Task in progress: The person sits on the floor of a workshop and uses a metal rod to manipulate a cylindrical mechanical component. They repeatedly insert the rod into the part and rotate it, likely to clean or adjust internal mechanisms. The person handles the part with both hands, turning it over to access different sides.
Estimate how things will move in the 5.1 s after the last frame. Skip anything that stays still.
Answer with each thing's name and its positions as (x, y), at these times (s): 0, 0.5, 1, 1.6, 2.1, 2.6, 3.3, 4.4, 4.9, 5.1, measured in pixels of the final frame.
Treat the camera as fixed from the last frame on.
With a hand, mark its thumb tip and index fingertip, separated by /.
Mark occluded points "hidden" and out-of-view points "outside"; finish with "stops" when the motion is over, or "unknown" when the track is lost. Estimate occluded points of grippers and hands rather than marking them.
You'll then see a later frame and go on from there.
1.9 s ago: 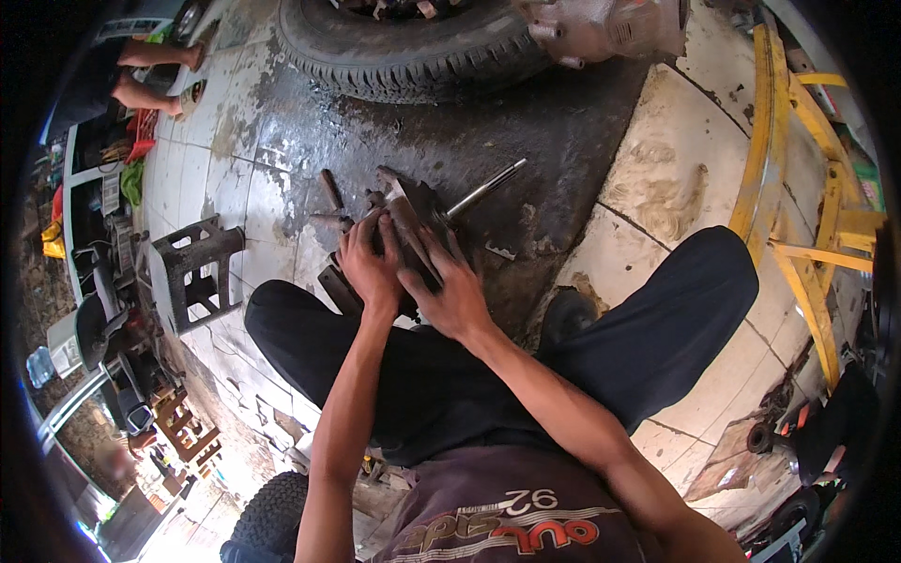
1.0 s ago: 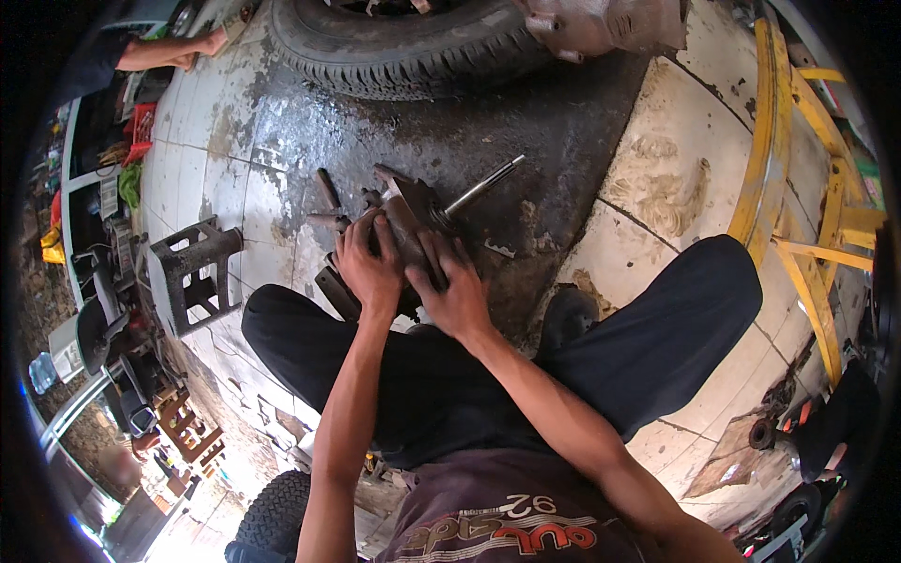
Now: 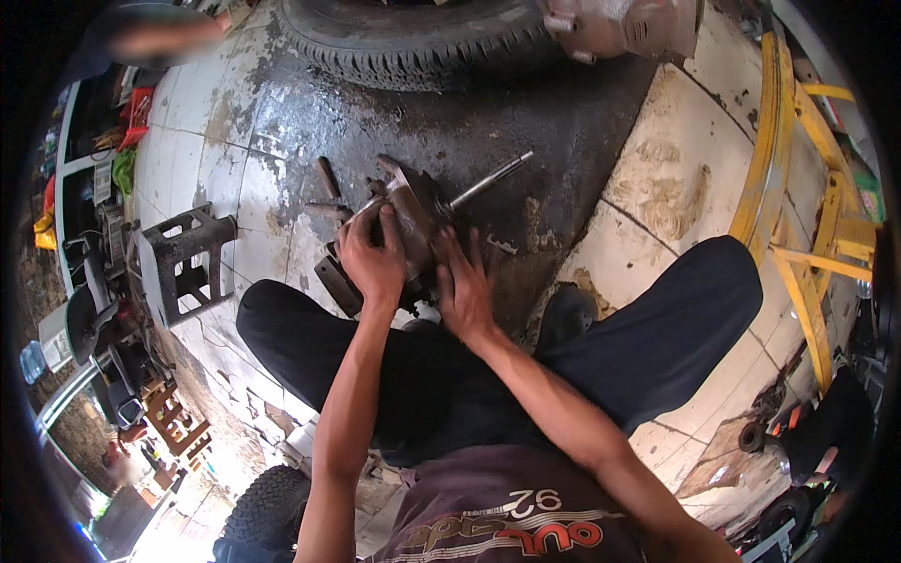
metal gearbox housing with shaft: (403, 229) (392, 231) (377, 239) (357, 247) (353, 254) (364, 247) (393, 228) (395, 221) (390, 226) (390, 226)
short dark metal bar: (417, 252) (407, 224) (396, 195) (406, 221) (403, 212) (408, 194) (431, 224) (418, 209) (422, 234) (418, 220)
left hand: (385, 210)/(381, 204) (375, 215)/(379, 208) (356, 221)/(368, 208) (347, 224)/(366, 209) (344, 232)/(362, 211) (341, 233)/(362, 212) (374, 210)/(375, 204) (381, 210)/(380, 202) stops
right hand: (433, 260)/(436, 224) (409, 260)/(420, 218) (412, 213)/(416, 183) (398, 221)/(404, 197) (392, 217)/(402, 192) (393, 211)/(416, 184) (410, 233)/(415, 202) (406, 223)/(413, 196) (398, 221)/(413, 195) (405, 215)/(417, 197)

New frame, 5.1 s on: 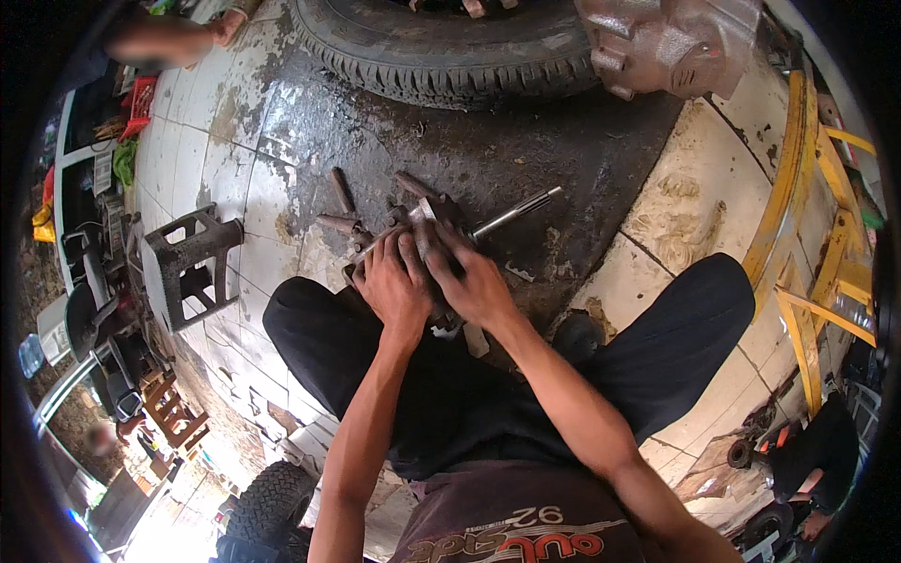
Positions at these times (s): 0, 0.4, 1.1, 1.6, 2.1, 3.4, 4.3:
short dark metal bar: (443, 253) (525, 266) (537, 191) (531, 190) (528, 196) (477, 226) (468, 240)
left hand: (406, 239)/(403, 229) (416, 210)/(411, 204) (516, 317)/(490, 291) (459, 275)/(440, 224) (481, 319)/(478, 288) (432, 246)/(398, 222) (437, 242)/(406, 226)
right hand: (431, 250)/(442, 226) (536, 269)/(528, 256) (549, 210)/(548, 196) (545, 210)/(544, 198) (540, 213)/(538, 197) (464, 237)/(477, 229) (449, 241)/(473, 232)

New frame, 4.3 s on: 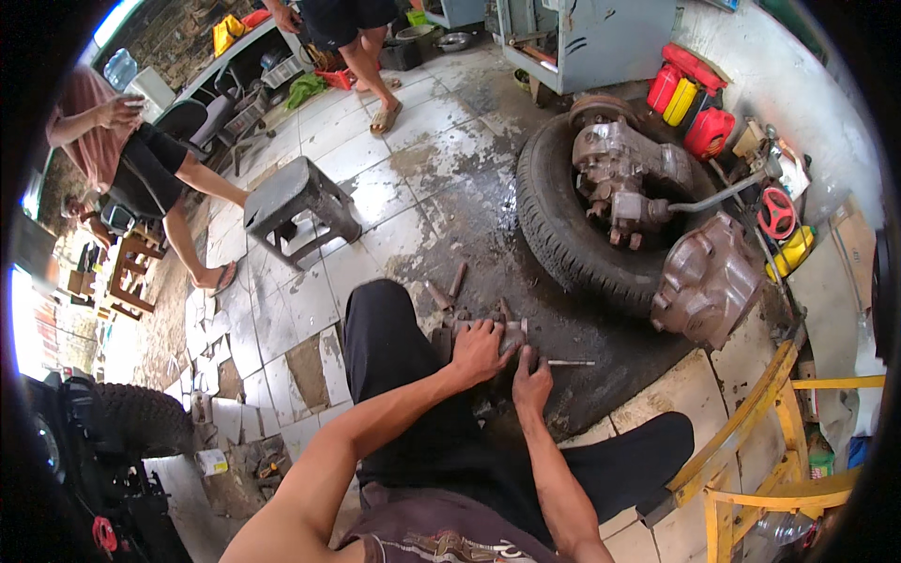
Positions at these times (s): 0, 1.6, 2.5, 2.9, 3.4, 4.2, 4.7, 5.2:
metal gearbox housing with shaft: (486, 352) (485, 353) (489, 350) (502, 356) stops
short dark metal bar: (532, 360) (527, 376) (529, 377) (518, 387) hidden hidden hidden hidden
left hand: (515, 349)/(500, 329) (520, 341)/(503, 329) (512, 336)/(499, 321) (509, 332)/(497, 321) stops
right hand: (526, 352)/(534, 360) (514, 368)/(532, 371) (519, 367)/(532, 369) (498, 373)/(522, 372) (492, 363)/(521, 367) (493, 354)/(525, 361) (489, 362)/(524, 365) (491, 362)/(525, 366)

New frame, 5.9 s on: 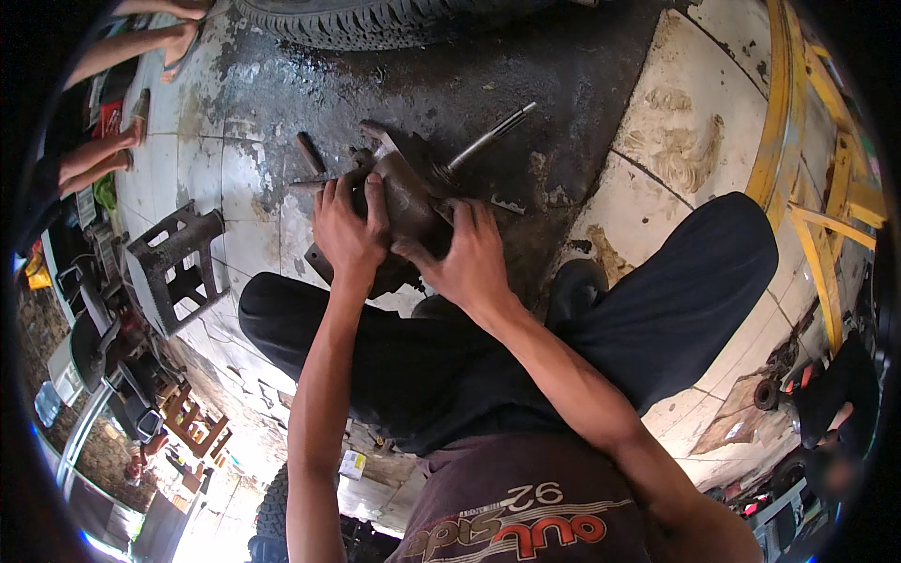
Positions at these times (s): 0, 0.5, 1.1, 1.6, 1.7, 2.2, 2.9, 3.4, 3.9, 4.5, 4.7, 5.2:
metal gearbox housing with shaft: (387, 214) (389, 214) (384, 216) (385, 213) (386, 212) (400, 213) (426, 218) (418, 220) (432, 221) (418, 219) (435, 223) (413, 218)
short dark metal bar: (441, 218) (443, 220) hidden hidden hidden (470, 222) (553, 161) (530, 156) (525, 153) (527, 152) (527, 149) (520, 152)
left hand: (374, 177)/(360, 172) (375, 175)/(358, 172) (376, 174)/(359, 167) (370, 174)/(355, 169) (373, 174)/(359, 169) (364, 171)/(356, 167) (493, 292)/(473, 256) (440, 232)/(422, 189) (456, 238)/(438, 198) (451, 241)/(445, 219) (457, 229)/(452, 206) (439, 235)/(433, 188)
right hand: (384, 232)/(435, 195) (384, 226)/(430, 189) (379, 233)/(434, 186) (384, 227)/(434, 188) (381, 222)/(431, 185) (454, 221)/(475, 216) (551, 166)/(557, 161) (534, 164)/(539, 162) (539, 166)/(534, 161) stops

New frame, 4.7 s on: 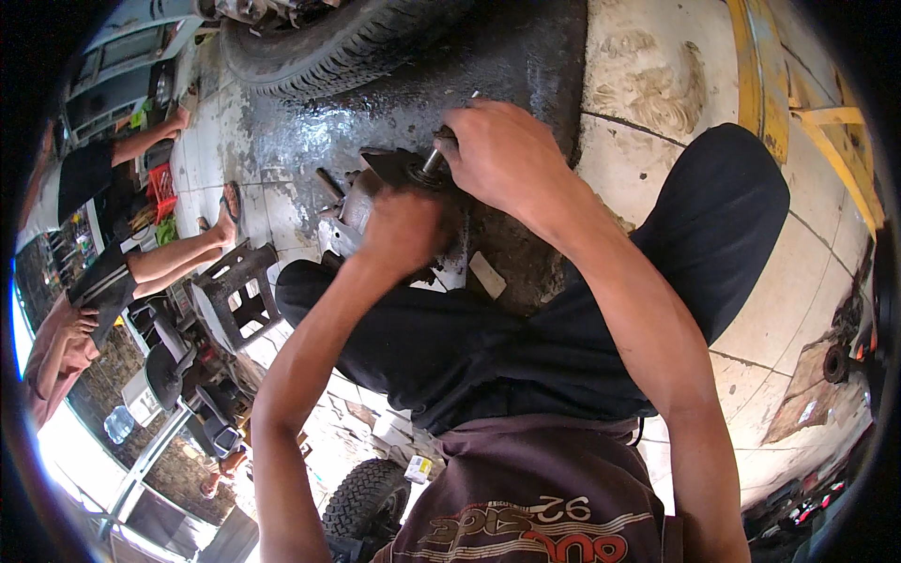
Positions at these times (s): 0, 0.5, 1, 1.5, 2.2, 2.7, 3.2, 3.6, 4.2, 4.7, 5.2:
metal gearbox housing with shaft: (387, 218) (385, 220) (387, 218) (388, 220) (387, 221) (356, 240) (344, 243) (346, 240) (346, 238) (341, 234) (339, 238)
short dark metal bar: (445, 137) (440, 141) (440, 143) (431, 138) (421, 134) (391, 177) (389, 179) (388, 170) (386, 173) (405, 171) (398, 176)
left hand: (435, 223)/(430, 205) (434, 233)/(417, 193) (419, 215)/(395, 180) (376, 166)/(354, 175) (336, 179)/(336, 177) (362, 195)/(357, 183) (371, 195)/(362, 183) stops
right hand: (457, 144)/(460, 140) (455, 144)/(457, 140) (439, 153)/(452, 138) (438, 156)/(447, 151) (406, 140)/(428, 136) (375, 190)/(395, 176) (371, 190)/(385, 169) (365, 179)/(383, 165) (372, 167)/(390, 167) (394, 144)/(400, 171) (390, 188)/(410, 171)

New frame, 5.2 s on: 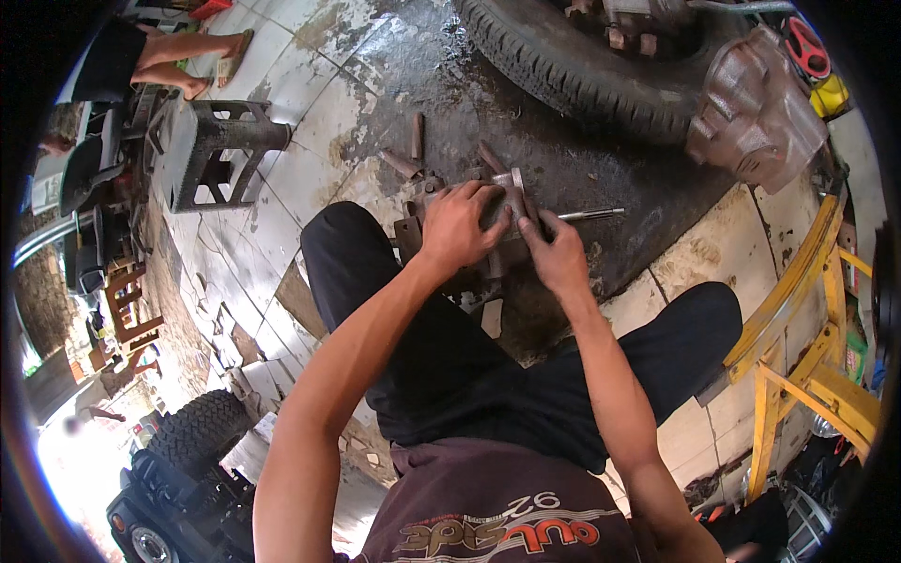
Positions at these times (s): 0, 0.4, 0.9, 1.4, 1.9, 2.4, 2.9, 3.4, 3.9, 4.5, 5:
metal gearbox housing with shaft: (472, 232) (477, 234) (470, 234) (468, 231) (460, 229) (460, 231) (446, 233) (452, 238) (452, 238) (464, 236) (456, 232)
short dark metal bar: (527, 211) (544, 194) (538, 186) (540, 186) (538, 182) (534, 166) (552, 186) (565, 197) (550, 242) hidden hidden
left hand: (504, 213)/(496, 190) (501, 210)/(495, 190) (504, 212)/(496, 188) (507, 215)/(499, 188) (510, 214)/(498, 191) (514, 215)/(499, 190) (513, 210)/(503, 189) (435, 124)/(448, 122) (396, 114)/(420, 124) (457, 179)/(453, 169) (474, 163)/(472, 148)
right hand: (522, 219)/(531, 212) (538, 188)/(543, 190) (529, 194)/(538, 191) (531, 188)/(540, 184) (531, 186)/(543, 183) (529, 179)/(540, 170) (542, 177)/(551, 176) (551, 191)/(561, 188) (531, 249)/(547, 227) (471, 302)/(503, 254) (475, 274)/(523, 237)

